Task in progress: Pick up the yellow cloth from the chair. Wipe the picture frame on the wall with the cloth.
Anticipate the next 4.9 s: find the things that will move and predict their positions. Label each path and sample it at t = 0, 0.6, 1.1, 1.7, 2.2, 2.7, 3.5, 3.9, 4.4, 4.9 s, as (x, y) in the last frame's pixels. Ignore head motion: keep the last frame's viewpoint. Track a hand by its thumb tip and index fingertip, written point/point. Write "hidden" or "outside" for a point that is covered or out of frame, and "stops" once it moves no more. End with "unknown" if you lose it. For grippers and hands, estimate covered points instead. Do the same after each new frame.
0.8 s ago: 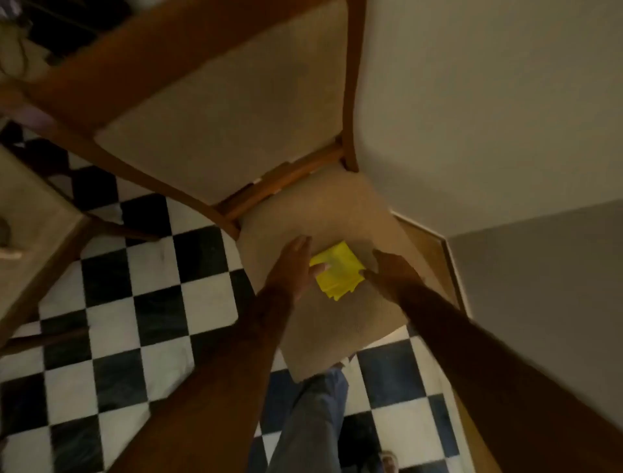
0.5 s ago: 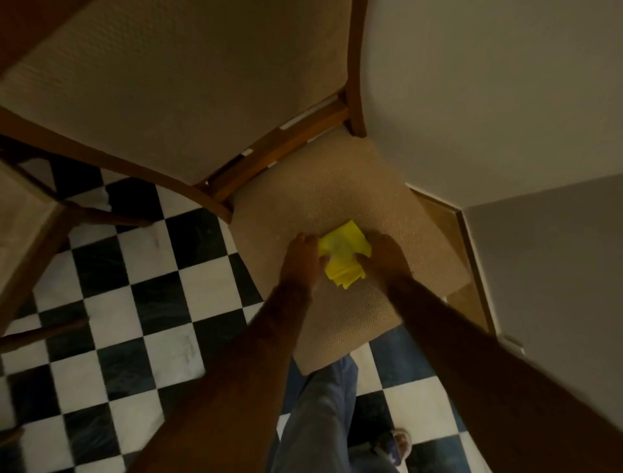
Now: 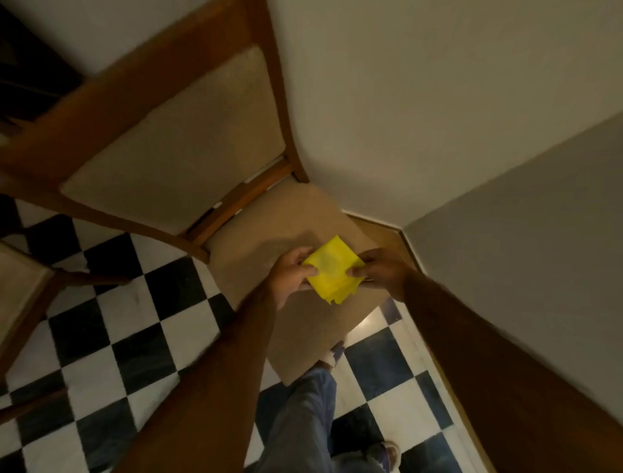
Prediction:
folded yellow cloth: (334, 269) outside hidden hidden hidden hidden hidden hidden hidden hidden
left hand: (319, 270)/(320, 254) outside/(619, 222) unknown
right hand: (347, 274)/(348, 266) outside unknown

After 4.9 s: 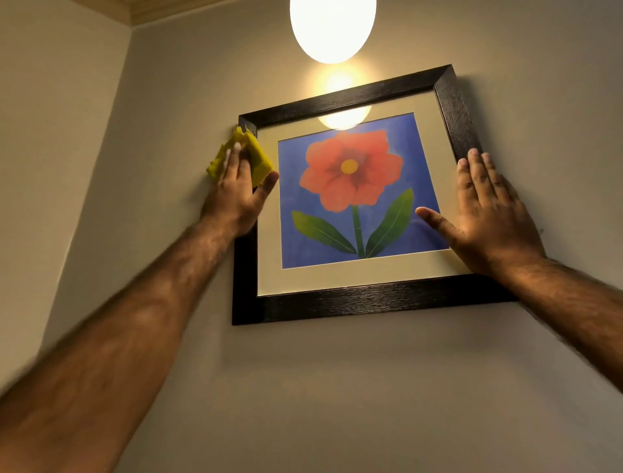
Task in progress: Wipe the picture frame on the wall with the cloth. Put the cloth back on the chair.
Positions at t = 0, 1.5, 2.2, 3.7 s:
folded yellow cloth: (241, 159) (233, 254) (78, 351) hidden
left hand: (273, 181)/(241, 157) (232, 249)/(213, 248) (50, 353)/(54, 339) unknown
right hand: (425, 209)/(472, 158) (427, 207)/(468, 161) (110, 360)/(128, 359) unknown

